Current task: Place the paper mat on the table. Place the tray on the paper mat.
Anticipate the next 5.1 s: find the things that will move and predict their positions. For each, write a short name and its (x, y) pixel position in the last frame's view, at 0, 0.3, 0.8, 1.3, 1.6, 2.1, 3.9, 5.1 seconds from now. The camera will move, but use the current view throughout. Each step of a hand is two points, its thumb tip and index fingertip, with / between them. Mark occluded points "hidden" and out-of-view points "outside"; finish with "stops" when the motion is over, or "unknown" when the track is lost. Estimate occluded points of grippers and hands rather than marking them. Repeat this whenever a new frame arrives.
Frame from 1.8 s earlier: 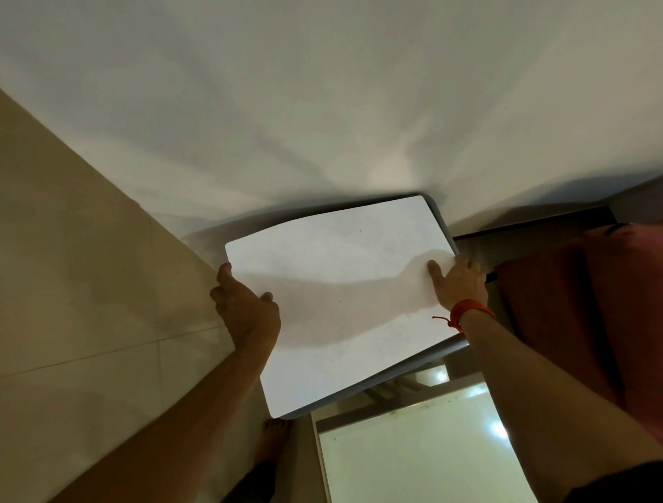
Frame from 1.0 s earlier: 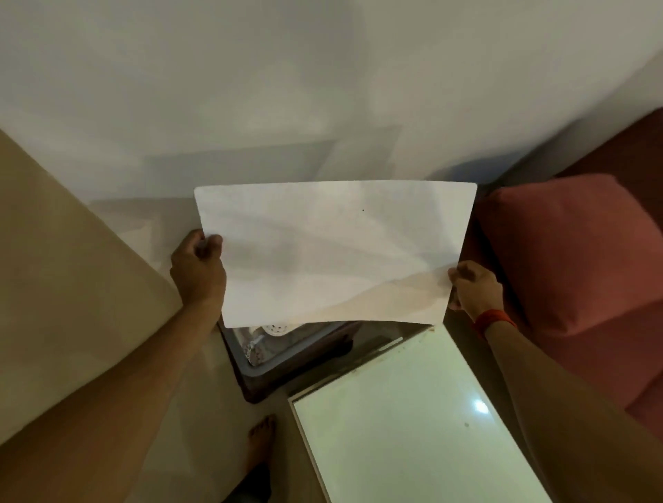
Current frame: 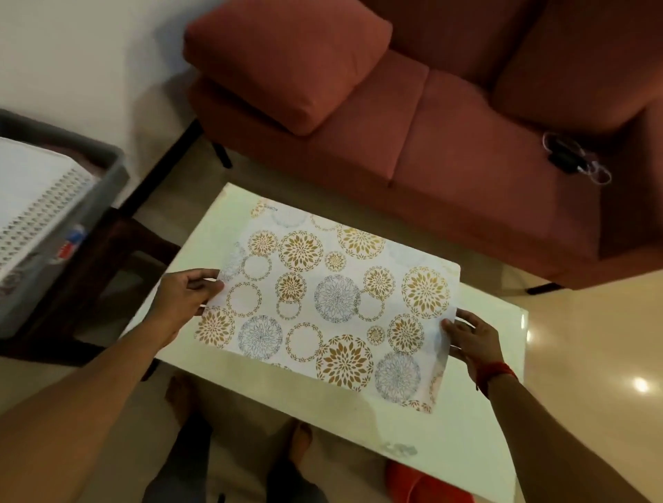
floral paper mat: (329, 303) (356, 328) (356, 344) (357, 340) (357, 340) (353, 394) stops
white perforated tray: (31, 197) (31, 197) (31, 197) (31, 197) (31, 197) (31, 197) outside (171, 195)
left hand: (220, 289)/(220, 278) (268, 317)/(266, 310) (281, 333)/(279, 328) (292, 335)/(294, 305) (298, 343)/(305, 312) (274, 320)/(274, 289) outside (27, 169)/(28, 167)
right hand: (444, 326)/(448, 316) (445, 351)/(453, 347) (432, 362)/(439, 359) (418, 355)/(435, 343) (396, 360)/(406, 347) (368, 338)/(385, 326) outside/(41, 151) (284, 189)/(272, 175)

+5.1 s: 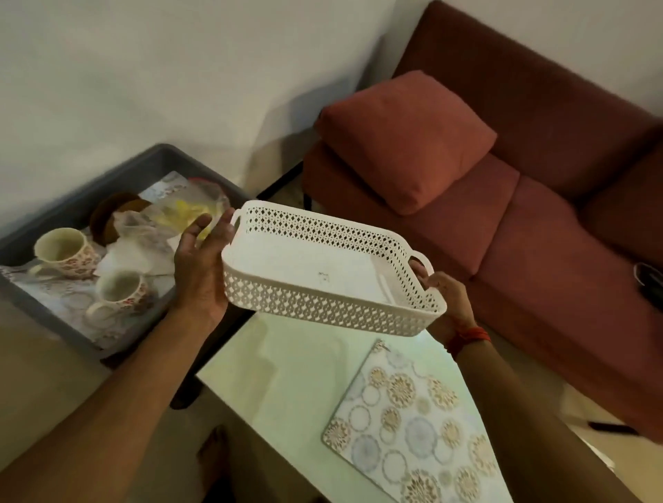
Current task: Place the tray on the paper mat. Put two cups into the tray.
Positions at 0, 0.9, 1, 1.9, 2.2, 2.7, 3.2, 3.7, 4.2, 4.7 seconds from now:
white perforated tray: (329, 272) (433, 434) (430, 437) (427, 423) stops
patterned cup, cream inside: (64, 252) (64, 252) (64, 252) (64, 252) (64, 252) (64, 252) (64, 245) (78, 249) (77, 237) (277, 267)
patterned cup, grey inside: (122, 291) (122, 291) (122, 291) (122, 291) (122, 291) (122, 291) (117, 283) (123, 284) (113, 257) (322, 304)
left hand: (238, 232)/(225, 223) (381, 410)/(388, 381) (381, 413)/(388, 384) (385, 399)/(384, 374) (355, 364)/(355, 341) (165, 264)/(167, 241) (70, 263)/(55, 231) (86, 268)/(62, 228) (102, 249)/(60, 212) (301, 289)/(265, 250)
right hand: (431, 290)/(417, 270) (506, 488)/(504, 475) (500, 491)/(498, 479) (514, 470)/(527, 471) (486, 416)/(497, 406) (275, 288)/(290, 270) (80, 288)/(130, 258) (85, 295)/(131, 264) (83, 271)/(131, 231) (297, 320)/(330, 281)

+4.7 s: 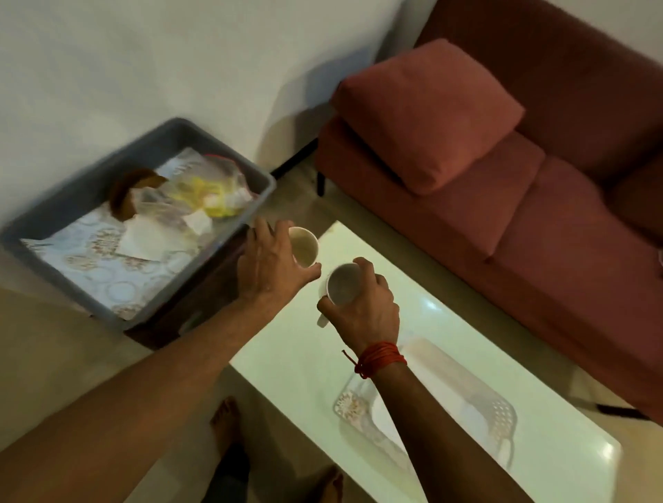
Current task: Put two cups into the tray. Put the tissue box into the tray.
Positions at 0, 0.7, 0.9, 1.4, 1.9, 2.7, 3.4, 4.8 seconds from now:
patterned cup, cream inside: (299, 248) (451, 393) (448, 397) (441, 394) (439, 396) hidden hidden hidden
patterned cup, grey inside: (345, 285) (504, 444) (492, 446) (486, 442) (484, 442) (491, 446) stops
brown wooden tissue holder: (132, 192) (132, 192) (132, 192) (132, 192) (132, 192) (132, 192) (140, 189) (217, 194)
left hand: (324, 270)/(288, 230) (457, 415)/(433, 373) (454, 417)/(431, 378) (447, 413)/(426, 376) (446, 416)/(423, 376) (384, 330)/(363, 312) (116, 204)/(98, 189) (199, 197)/(177, 169)
right hand: (320, 301)/(353, 263) (490, 463)/(509, 425) (481, 465)/(499, 428) (474, 458)/(493, 425) (472, 457)/(491, 426) (398, 347)/(422, 328) (156, 188)/(157, 178) (223, 201)/(232, 180)

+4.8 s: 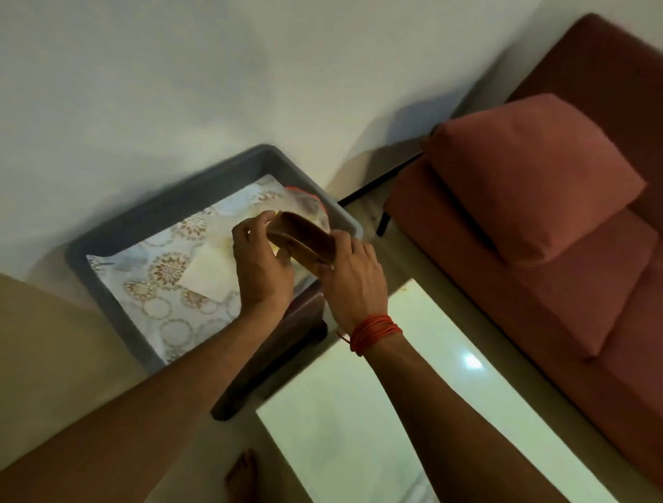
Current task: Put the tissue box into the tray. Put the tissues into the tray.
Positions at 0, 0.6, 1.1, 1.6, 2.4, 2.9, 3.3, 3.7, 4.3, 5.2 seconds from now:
brown wooden tissue holder: (302, 242) (584, 495) outside outside outside outside stops
white tissues: (211, 270) (211, 270) (211, 270) (211, 270) (211, 270) (211, 270) (211, 270) (211, 270) (225, 276) (198, 282)
left hand: (290, 250)/(274, 215) (553, 479)/(556, 461) outside outside outside (450, 444)/(463, 419) (238, 296)/(249, 273) (187, 275)/(185, 252) (214, 264)/(208, 256) (203, 284)/(195, 274)
right hand: (318, 261)/(333, 235) outside outside outside outside (464, 448)/(491, 433) (268, 311)/(297, 290) (207, 303)/(221, 297) (233, 284)/(254, 259) (201, 285)/(234, 246)

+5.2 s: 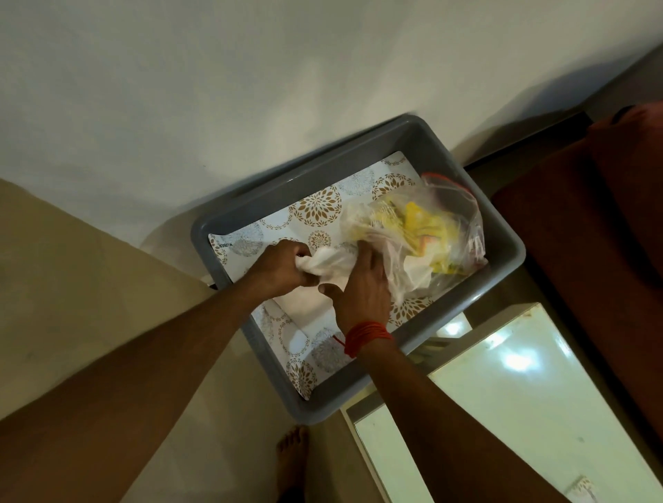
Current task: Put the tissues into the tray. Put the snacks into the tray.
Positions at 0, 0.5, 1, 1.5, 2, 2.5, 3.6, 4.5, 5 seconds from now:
white tissues: (316, 280) (337, 284) (480, 339) outside outside outside outside outside hidden
left hand: (321, 284)/(309, 267) (335, 276)/(329, 260) (452, 323)/(469, 325) outside outside outside outside outside (444, 319)/(457, 308)
right hand: (320, 286)/(362, 243) (361, 276)/(361, 259) (463, 368)/(481, 334) outside outside outside outside outside (478, 367)/(496, 359)

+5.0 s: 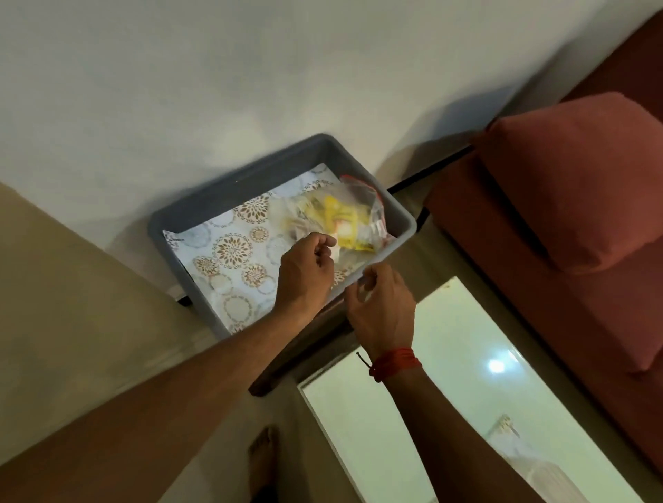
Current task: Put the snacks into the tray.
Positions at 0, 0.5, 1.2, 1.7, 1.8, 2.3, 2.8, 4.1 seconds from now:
clear zip bag of snacks: (337, 216) (330, 215) (312, 211) (316, 223) (315, 226) (342, 220) (558, 376) outside
left hand: (324, 252)/(333, 244) (303, 225)/(275, 202) (316, 182)/(313, 194) (302, 191)/(310, 199) (293, 192)/(305, 190) (333, 167)/(325, 182) (622, 320)/(592, 338) outside
right hand: (350, 282)/(364, 276) (329, 229)/(355, 210) (319, 201)/(322, 206) (333, 206)/(356, 211) (328, 214)/(351, 221) (355, 191)/(371, 206) (650, 378)/outside outside

